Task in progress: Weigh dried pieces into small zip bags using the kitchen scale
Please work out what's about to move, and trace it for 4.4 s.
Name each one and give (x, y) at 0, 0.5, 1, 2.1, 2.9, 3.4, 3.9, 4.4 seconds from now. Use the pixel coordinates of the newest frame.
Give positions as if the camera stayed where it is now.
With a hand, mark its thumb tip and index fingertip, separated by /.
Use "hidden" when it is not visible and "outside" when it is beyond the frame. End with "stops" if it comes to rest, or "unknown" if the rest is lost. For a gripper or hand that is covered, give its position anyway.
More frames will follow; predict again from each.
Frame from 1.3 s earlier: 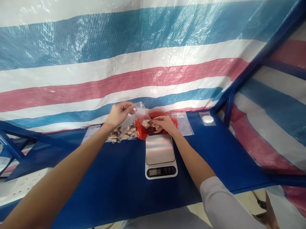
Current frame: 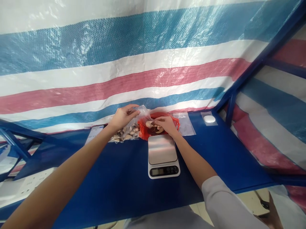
left hand: (141, 112)/(139, 109) (142, 113)/(140, 112) (141, 112)/(140, 112) (136, 111)/(136, 113) (141, 112)/(141, 113) (137, 112)/(136, 113) (135, 116)/(133, 119) (138, 115)/(137, 117)

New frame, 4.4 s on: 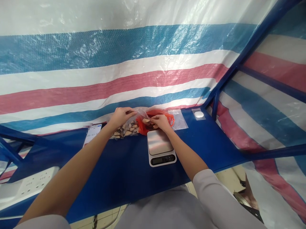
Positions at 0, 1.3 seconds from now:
right hand: (149, 121)/(150, 122) (150, 119)/(151, 116)

